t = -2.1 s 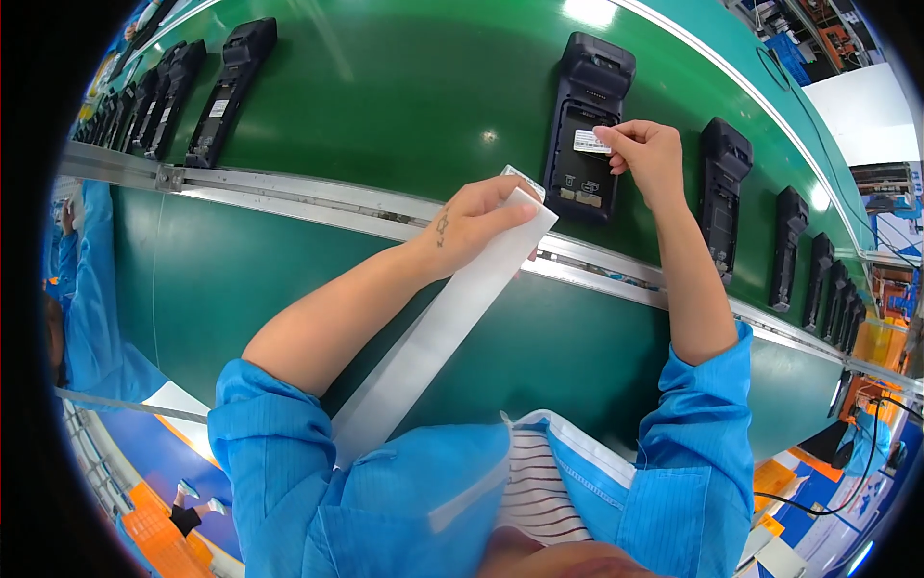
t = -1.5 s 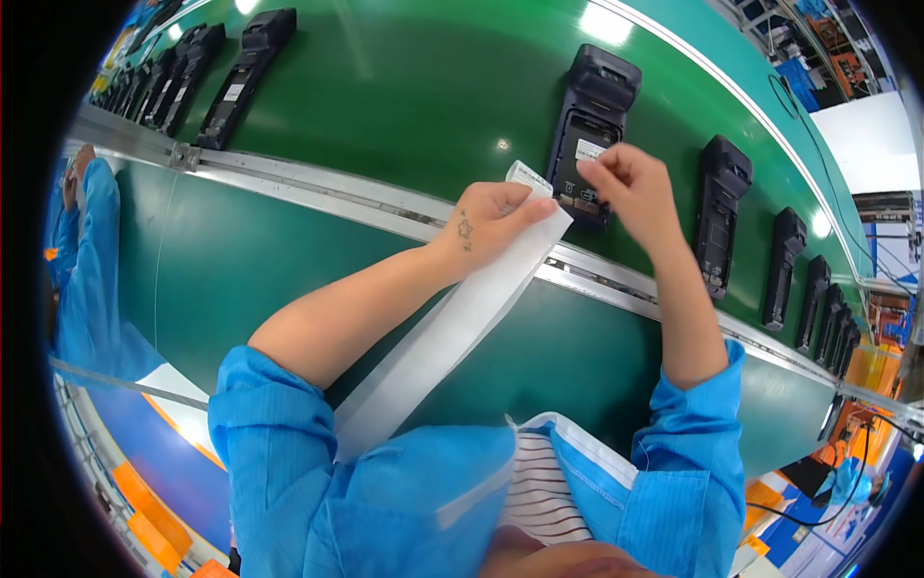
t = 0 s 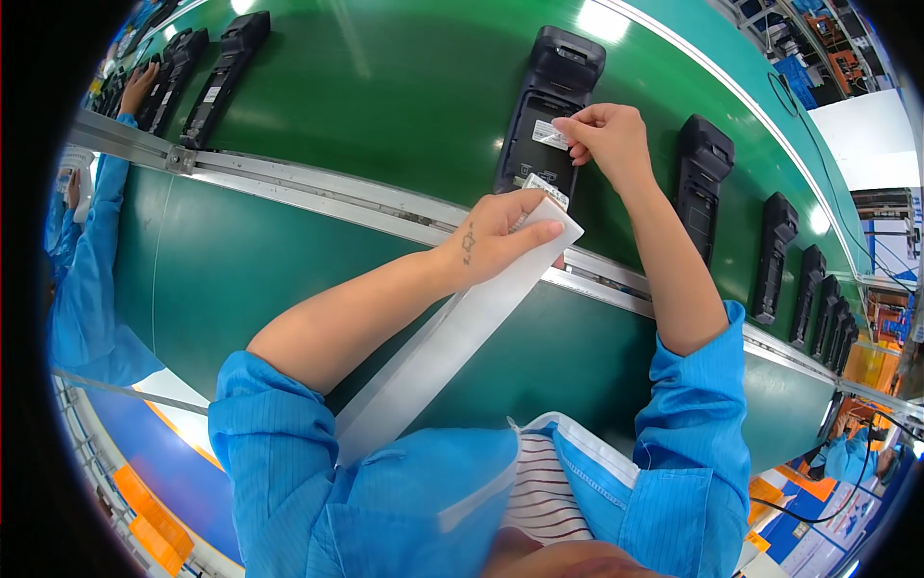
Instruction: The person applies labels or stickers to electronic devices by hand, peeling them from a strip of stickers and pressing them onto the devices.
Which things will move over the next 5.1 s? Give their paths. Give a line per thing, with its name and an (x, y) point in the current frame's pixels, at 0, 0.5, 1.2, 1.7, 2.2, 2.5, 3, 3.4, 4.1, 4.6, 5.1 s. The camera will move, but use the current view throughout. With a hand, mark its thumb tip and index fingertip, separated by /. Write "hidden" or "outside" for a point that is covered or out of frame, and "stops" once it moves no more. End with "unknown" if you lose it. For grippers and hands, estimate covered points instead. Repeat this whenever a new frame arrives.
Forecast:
white sticker backing strip: (448, 340) (461, 343) (484, 361) (524, 348) (521, 341) (536, 344) (551, 347) (552, 348) (581, 359) (585, 364) (595, 373)
white barcode label: hidden (575, 197) (593, 225) (598, 209) (686, 208) (685, 208) (683, 208) (670, 204) stops
left hand: (561, 228)/(561, 235) (578, 259)/(575, 253) (593, 280)/(596, 272) (606, 282)/(602, 284) (606, 259)/(601, 258) (622, 262)/(620, 256) (630, 256)/(631, 254) (626, 250)/(614, 266) (653, 278)/(645, 273) (668, 289)/(660, 279) (680, 297)/(676, 295)
right hand: (559, 122)/(567, 128) (576, 146)/(585, 150) (594, 239)/(603, 248) (622, 217)/(624, 216) (697, 204)/(696, 208) (695, 203)/(695, 207) (692, 204)/(693, 208) (672, 217)/(682, 223) (679, 239)/(677, 240) (726, 203)/(721, 206) (690, 199)/(689, 201)

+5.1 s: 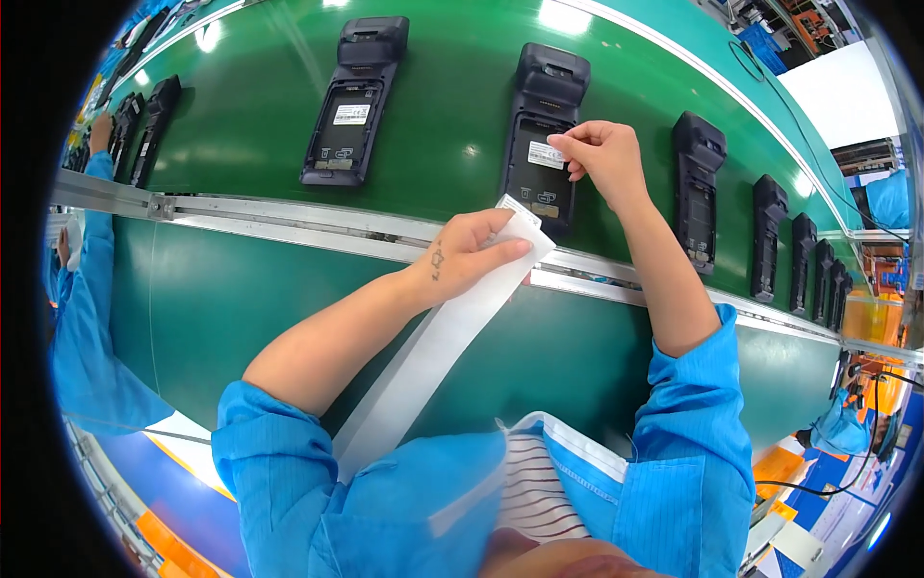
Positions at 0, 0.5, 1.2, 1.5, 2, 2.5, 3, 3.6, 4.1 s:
white sticker backing strip: (430, 347) (446, 348) (468, 360) (478, 365) (499, 373) (526, 361) (535, 357) (557, 356) (571, 358)
white barcode label: hidden hidden (561, 214) (583, 217) (595, 237) (594, 228) (706, 187) (688, 204) (686, 205)
left hand: (528, 248)/(535, 249) (545, 251)/(550, 252) (566, 270)/(567, 266) (579, 275)/(579, 266) (595, 289)/(598, 275) (600, 277)/(602, 270) (606, 273)/(604, 269) (620, 267)/(618, 255) (631, 255)/(630, 256)
right hand: (554, 140)/(562, 145) (551, 140)/(559, 146) (559, 193)/(567, 184) (578, 216)/(580, 218) (591, 243)/(603, 250) (609, 238)/(608, 231) (719, 185)/(717, 186) (696, 196)/(697, 201) (691, 199)/(695, 204)

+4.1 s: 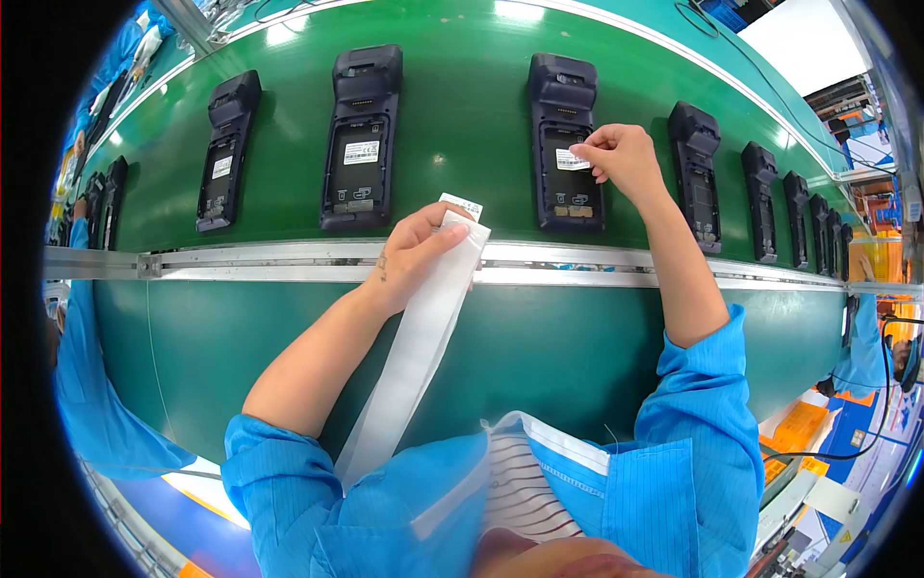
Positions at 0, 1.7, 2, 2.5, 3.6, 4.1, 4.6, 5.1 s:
white sticker backing strip: (413, 353) (468, 363) (478, 361) (494, 359) (542, 372) (550, 360) (558, 355) (575, 351)
white barcode label: hidden hidden hidden (561, 224) (604, 235) (607, 226) (727, 152) (698, 192)
left hand: (465, 229)/(474, 231) (538, 253)/(537, 244) (549, 240)/(548, 242) (559, 259)/(558, 260) (606, 290)/(605, 281) (612, 267)/(610, 265) (615, 271)/(610, 269) (616, 258)/(614, 257)
right hand: (575, 150)/(586, 155) (572, 143)/(579, 148) (572, 144)/(577, 147) (562, 177)/(576, 173) (588, 251)/(597, 254) (607, 226)/(610, 225) (729, 154)/(726, 156) (696, 181)/(694, 185)

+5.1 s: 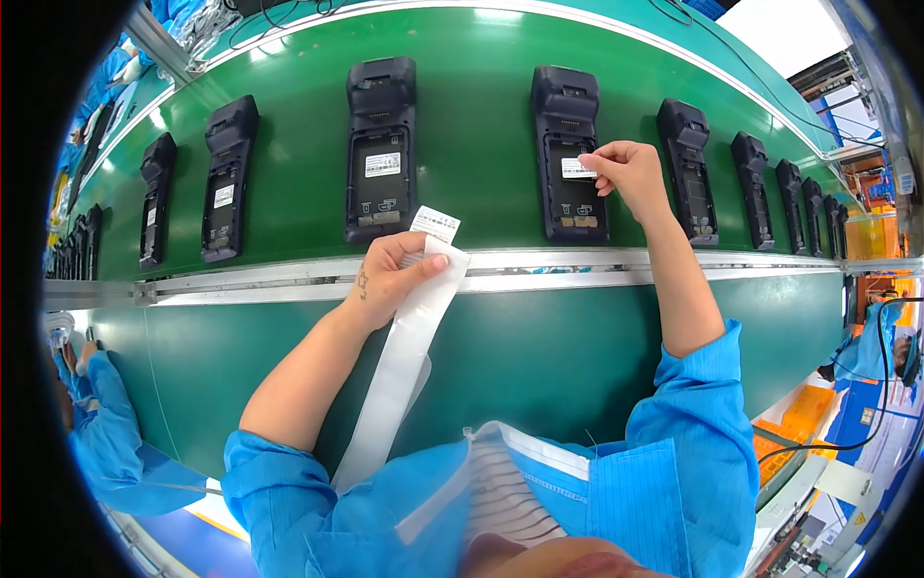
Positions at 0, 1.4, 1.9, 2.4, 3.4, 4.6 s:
white sticker backing strip: (400, 364) (439, 368) (457, 369) (467, 365) (499, 371) (535, 371)
white barcode label: hidden (468, 213) (505, 221) (515, 222) (553, 223) (588, 235)
left hand: (444, 261)/(452, 259) (492, 240)/(495, 253) (520, 266)/(521, 263) (528, 256)/(526, 252) (559, 273)/(555, 276) (595, 279)/(595, 278)
right hand: (584, 156)/(589, 161) (511, 238)/(513, 235) (591, 146)/(593, 151) (576, 155)/(581, 160) (546, 233)/(544, 217) (571, 248)/(576, 252)

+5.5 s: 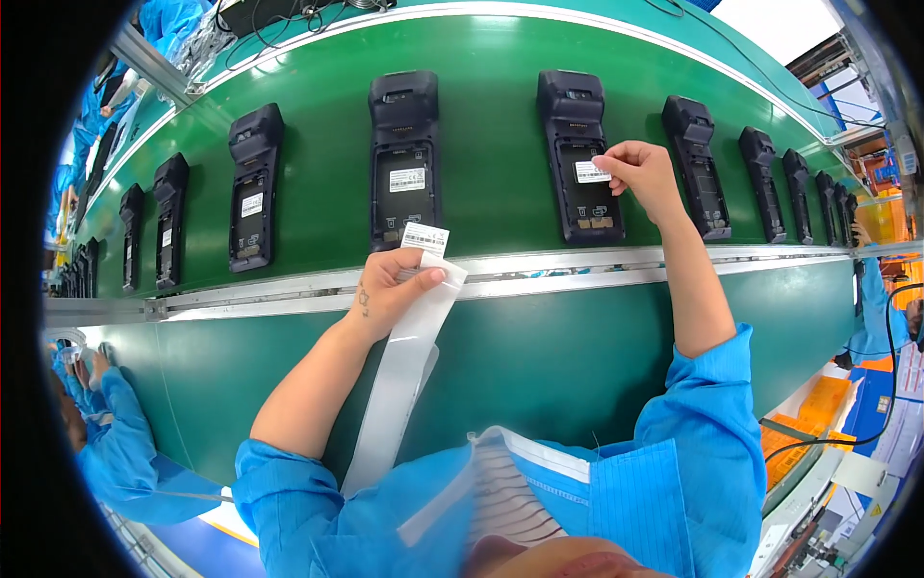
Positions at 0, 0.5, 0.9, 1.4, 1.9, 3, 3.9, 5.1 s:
white sticker backing strip: (399, 373) (413, 368) (425, 368) (438, 369) (454, 379) (487, 367) (507, 378) (541, 367)
white barcode label: (424, 237) (442, 234) (454, 236) (474, 235) (484, 234) (533, 238) (565, 242) (593, 224)
left hand: (442, 275)/(448, 275) (455, 275)/(458, 278) (469, 275)/(473, 277) (485, 267)/(488, 266) (509, 262)/(509, 269) (545, 273)/(543, 270) (571, 283)/(577, 284) (586, 265)/(586, 255)
right hand: (598, 159)/(603, 164) (591, 155)/(596, 159) (589, 157)/(595, 161) (589, 162)/(613, 160) (528, 256)/(529, 249) (581, 154)/(588, 157) (560, 244)/(564, 235) (586, 227)/(586, 222)

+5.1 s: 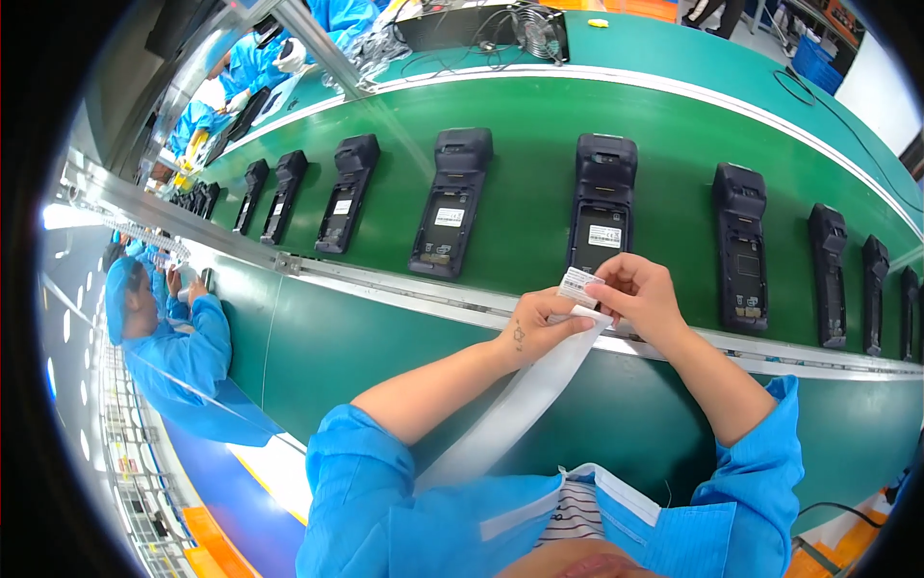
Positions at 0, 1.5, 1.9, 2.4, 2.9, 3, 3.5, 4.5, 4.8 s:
white sticker backing strip: (517, 405) (540, 418) (562, 404) (579, 403) (593, 405) (593, 407) (604, 419) (633, 419) (642, 420)
white barcode label: (583, 283) (764, 228) (748, 259) (744, 258) (742, 259) (740, 259) (750, 263) (738, 258) (738, 257)
left hand: (590, 327)/(597, 319) (633, 333)/(629, 328) (631, 331)/(633, 325) (644, 326)/(646, 327) (661, 325)/(661, 331) (663, 325)/(661, 333) (678, 318)/(676, 322) (704, 343)/(700, 342) (712, 341)/(708, 344)
right hand: (592, 289)/(598, 285) (780, 230)/(777, 227) (753, 248)/(754, 255) (747, 247)/(751, 253) (741, 250)/(752, 256) (746, 249)/(762, 252) (695, 321)/(696, 315) (742, 244)/(746, 247) (741, 244)/(744, 246)

